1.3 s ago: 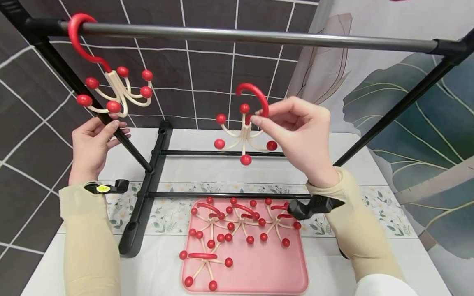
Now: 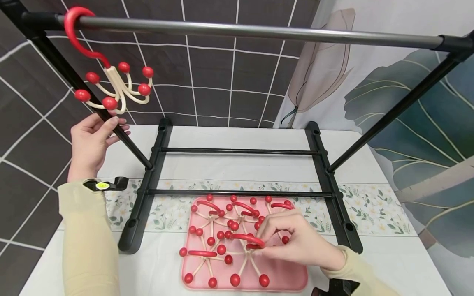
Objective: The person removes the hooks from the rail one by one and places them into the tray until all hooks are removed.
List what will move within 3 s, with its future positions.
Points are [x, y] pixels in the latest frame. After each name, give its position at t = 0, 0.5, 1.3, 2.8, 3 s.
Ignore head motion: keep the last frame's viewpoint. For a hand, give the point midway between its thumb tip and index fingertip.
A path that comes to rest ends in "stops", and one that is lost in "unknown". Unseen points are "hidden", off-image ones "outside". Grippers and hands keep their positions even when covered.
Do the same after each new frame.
right hand: [264, 253] [256, 257] [257, 261] [229, 114] unknown

